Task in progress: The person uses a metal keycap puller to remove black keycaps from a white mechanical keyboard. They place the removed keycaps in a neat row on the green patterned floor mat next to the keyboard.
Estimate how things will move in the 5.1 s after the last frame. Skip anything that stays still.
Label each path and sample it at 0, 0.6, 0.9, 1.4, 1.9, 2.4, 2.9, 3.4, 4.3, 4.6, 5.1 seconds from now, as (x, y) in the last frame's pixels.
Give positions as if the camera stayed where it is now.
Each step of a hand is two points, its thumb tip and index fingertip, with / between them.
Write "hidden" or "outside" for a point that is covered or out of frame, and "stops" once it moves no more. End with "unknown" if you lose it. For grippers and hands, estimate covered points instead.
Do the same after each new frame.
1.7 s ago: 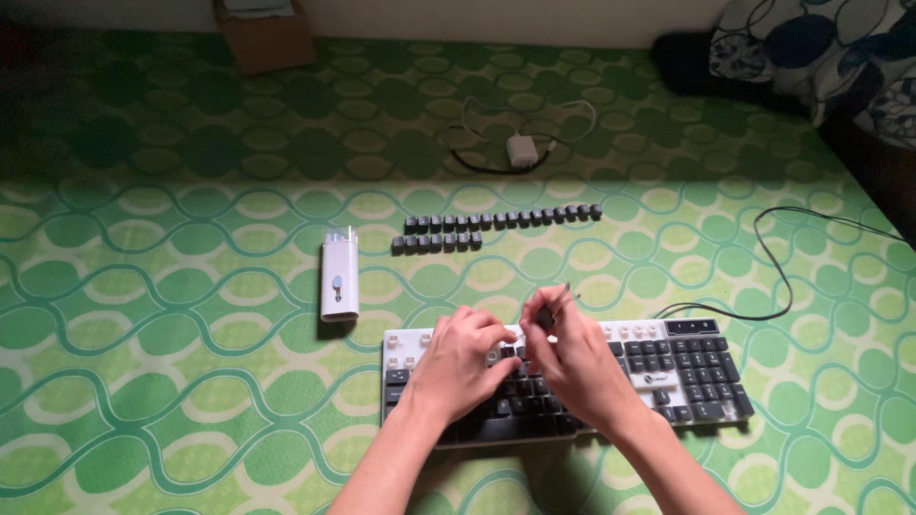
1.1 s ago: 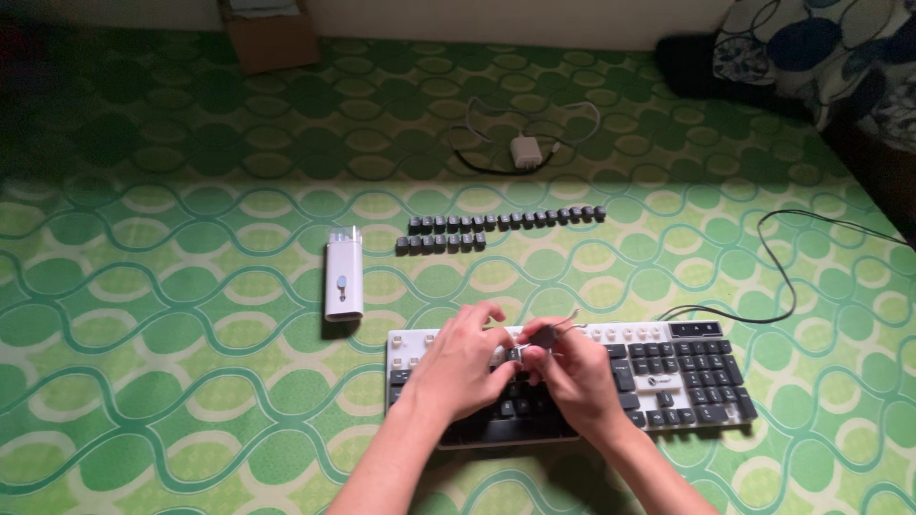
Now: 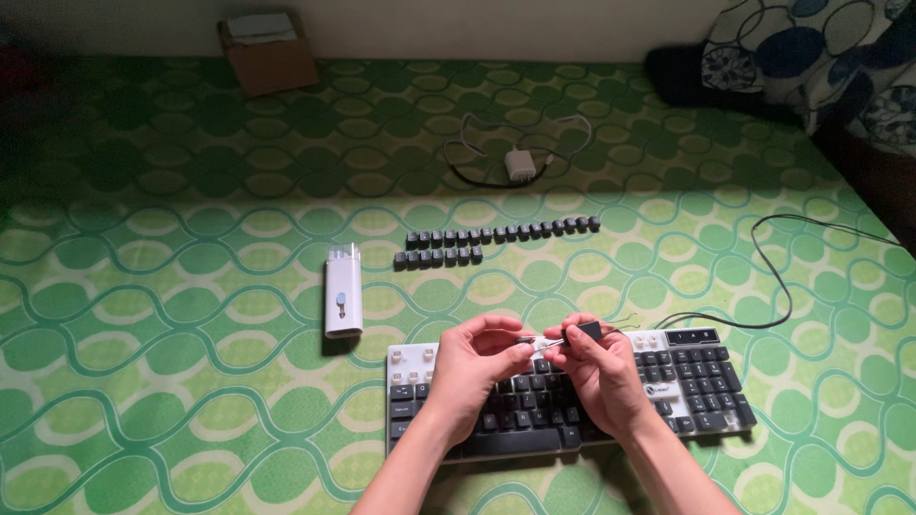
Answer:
metal keycap puller with black handle: (584, 333) (587, 336) (586, 338) (519, 311) (515, 249) (506, 243) (515, 246) (552, 304) (556, 358) (561, 348) (594, 348)
black keycap: (524, 343) (554, 364) (546, 361) (493, 313) (497, 255) (491, 248) stops
left hand: (526, 348)/(522, 329) (545, 365)/(555, 345) (540, 375)/(550, 335) (487, 312)/(487, 304) (444, 291)/(430, 274) (441, 299)/(430, 279) (443, 302)/(446, 294) (534, 374)/(524, 336) (523, 385)/(521, 362) (523, 377)/(518, 351) (529, 353)/(525, 340)
right hand: (575, 333)/(568, 325) (580, 331)/(578, 333) (585, 330)/(582, 335) (491, 320)/(498, 302) (501, 261)/(501, 245) (494, 252)/(497, 234) (496, 255)/(500, 239) (542, 288)/(540, 308) (538, 360)/(537, 348) (545, 361)/(539, 346) (569, 344)/(567, 334)

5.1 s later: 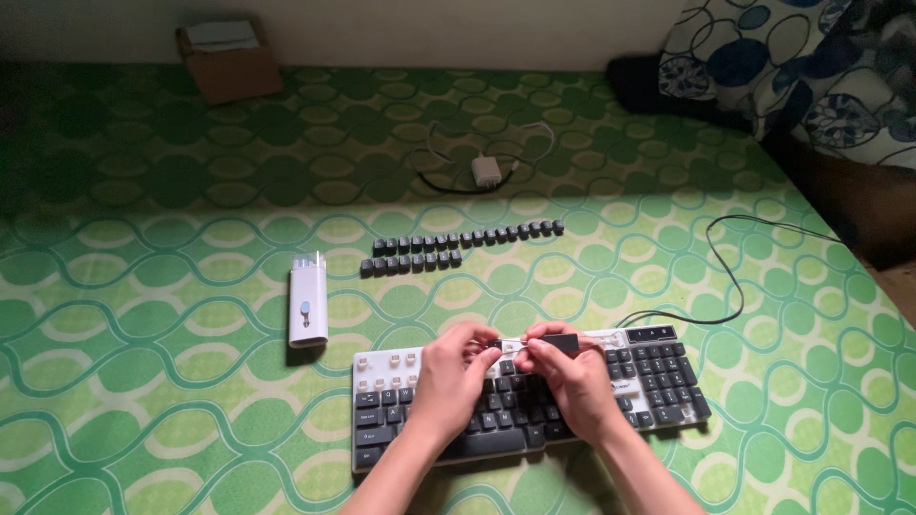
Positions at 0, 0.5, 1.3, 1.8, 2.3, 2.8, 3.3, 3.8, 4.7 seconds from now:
metal keycap puller with black handle: (560, 345) (565, 342) (565, 343) (567, 340) (550, 316) (514, 246) (496, 240) (493, 243) (541, 306)
black keycap: (492, 348) (504, 346) (505, 349) (510, 348) (490, 322) (485, 260) (473, 251) (471, 252) (466, 255)
left hand: (497, 353)/(493, 340) (508, 356)/(502, 327) (515, 364)/(509, 341) (514, 357)/(512, 338) (491, 323)/(494, 314) (455, 313)/(445, 288) (448, 330)/(451, 320) (450, 329)/(453, 325) (505, 376)/(502, 346)
right hand: (536, 342)/(533, 332) (546, 345)/(542, 336) (546, 346)/(540, 337) (548, 341)/(542, 334) (528, 305)/(521, 324) (490, 264)/(490, 245) (478, 255)/(480, 237) (474, 258)/(477, 237) (523, 305)/(523, 299)

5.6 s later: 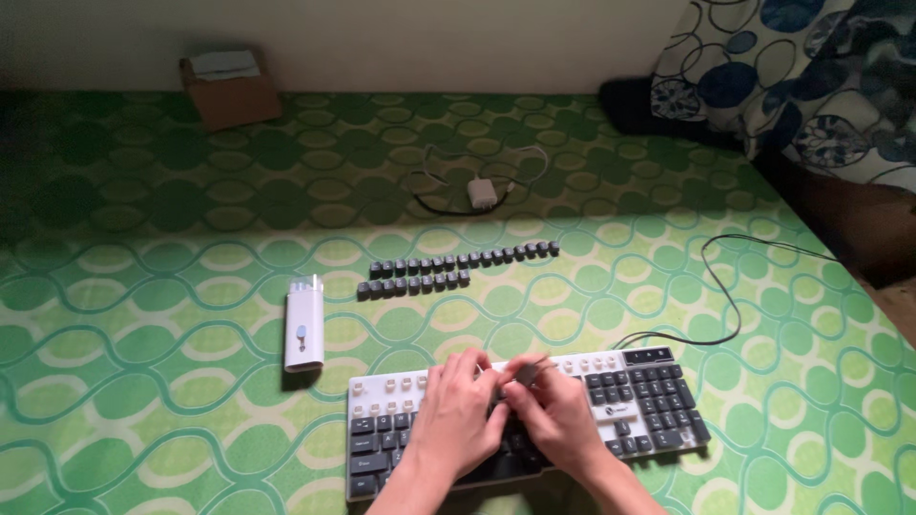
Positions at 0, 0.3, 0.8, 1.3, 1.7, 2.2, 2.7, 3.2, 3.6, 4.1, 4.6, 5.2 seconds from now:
metal keycap puller with black handle: (527, 373) (548, 362) (564, 353) (562, 359) (559, 358) (537, 334) (514, 273) (489, 270) (486, 272) (494, 272) (553, 318) (543, 362)
black keycap: (504, 385) (506, 384) (500, 368) (502, 369) (522, 379) (481, 343) (488, 283) (475, 273) stops
left hand: (505, 409)/(502, 377) (511, 395)/(494, 375) (504, 377)/(499, 366) (507, 375)/(503, 362) (521, 382)/(530, 372) (481, 349)/(478, 338) (463, 356)/(457, 340) (464, 361)/(458, 356) (462, 361)/(458, 361) (466, 363)/(462, 362) (502, 392)/(491, 362) (520, 400)/(510, 377)
right hand: (511, 387)/(510, 370) (532, 370)/(527, 364) (556, 353)/(545, 346) (555, 361)/(547, 351) (551, 361)/(543, 354) (504, 350)/(499, 337) (494, 292)/(494, 274) (480, 280)/(479, 259) (477, 278)/(478, 257) (484, 277)/(483, 254) (538, 309)/(532, 318) (519, 358)/(535, 356)

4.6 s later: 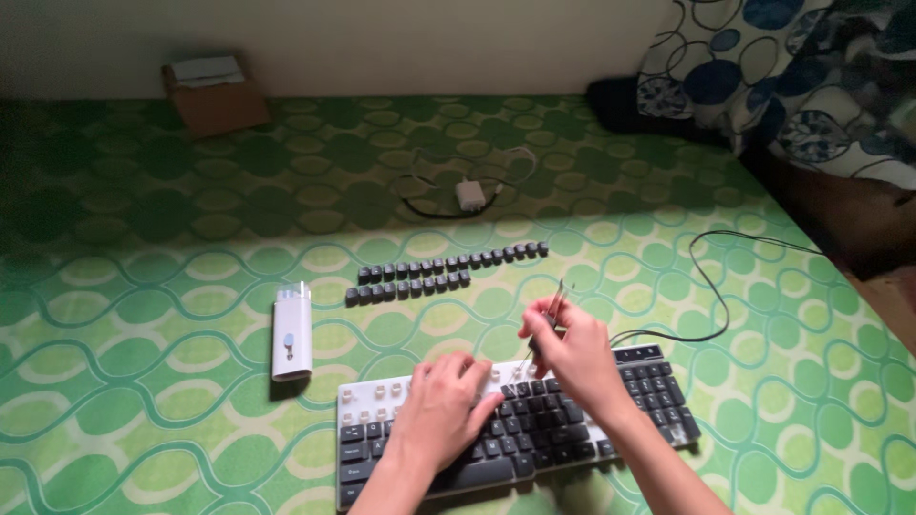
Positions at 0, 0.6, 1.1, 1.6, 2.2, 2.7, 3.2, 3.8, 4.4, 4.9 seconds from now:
metal keycap puller with black handle: (547, 322) (538, 367) (534, 372) (551, 368) (557, 361) (538, 355) (491, 323) (476, 269) (480, 267) (526, 255)
black keycap: (508, 391) (508, 391) (507, 394) (512, 392) (499, 377) (490, 372) (460, 341) (461, 295) (481, 279) (482, 278)
left hand: (498, 399)/(486, 368) (516, 405)/(505, 383) (515, 410)/(507, 384) (515, 400)/(499, 382) (503, 385)/(495, 372) (496, 378)/(494, 355) (449, 341)/(461, 324) (429, 323)/(433, 321) (454, 361)/(454, 353) (462, 365)/(462, 354)
right hand: (532, 313)/(526, 323) (513, 364)/(530, 361) (511, 371)/(527, 368) (541, 371)/(532, 367) (552, 358)/(544, 353) (539, 351)/(528, 346) (497, 310)/(489, 314) (466, 304)/(460, 290) (487, 284)/(484, 264) (529, 262)/(512, 260)

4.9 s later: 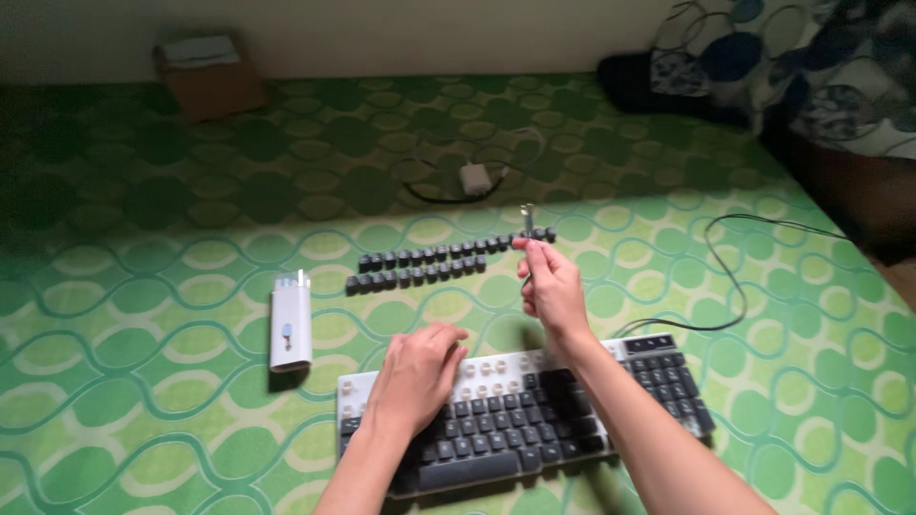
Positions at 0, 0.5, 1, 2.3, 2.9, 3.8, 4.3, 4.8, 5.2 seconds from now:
metal keycap puller with black handle: (528, 236) (554, 312) (550, 335) (580, 328) (561, 315) (551, 298) (551, 272) (509, 294) (512, 251)
black keycap: (530, 381) hidden hidden (527, 353) (506, 322) (501, 315) (491, 313) (489, 306) (499, 257)
left hand: (461, 349)/(461, 338) (534, 372)/(528, 352) (524, 382)/(523, 356) (531, 356)/(524, 344) (508, 326)/(508, 315) (497, 316)/(504, 303) (480, 308)/(491, 300) (476, 299)/(480, 305) (495, 313)/(499, 310)
right hand: (531, 244)/(513, 242) (535, 319)/(536, 308) (533, 351)/(541, 334) (568, 330)/(558, 327) (554, 313)/(542, 307) (551, 292)/(536, 289) (531, 278)/(527, 284) (489, 313)/(489, 296) (505, 261)/(503, 249)

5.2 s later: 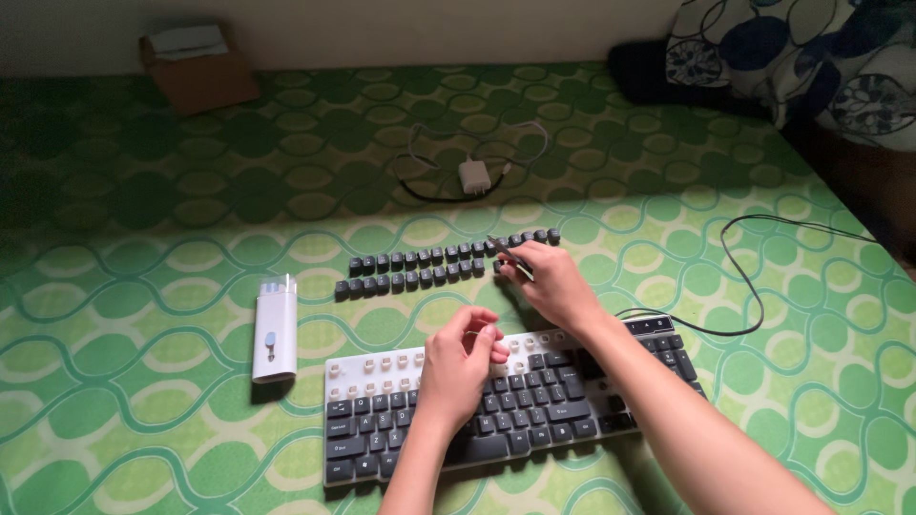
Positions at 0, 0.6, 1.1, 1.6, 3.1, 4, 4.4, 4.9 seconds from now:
metal keycap puller with black handle: (512, 259) (502, 253) (502, 254) (573, 271) (590, 332) (592, 335) (595, 331) (585, 331)
black keycap: (535, 362) (535, 362) (535, 362) (535, 362) (534, 349) (535, 356) (536, 352) (525, 345)
left hand: (491, 327)/(496, 323) (497, 331)/(505, 330) (500, 334)/(506, 334) (537, 365)/(522, 336) (538, 361)/(526, 347) (548, 371)/(545, 350) (543, 368)/(550, 339) (522, 344)/(535, 338)
right hand: (504, 269)/(503, 256) (494, 264)/(496, 249) (495, 264)/(495, 247) (556, 269)/(547, 271) (583, 332)/(574, 325) (595, 333)/(583, 327) (600, 329)/(585, 320) (587, 323)/(576, 322)

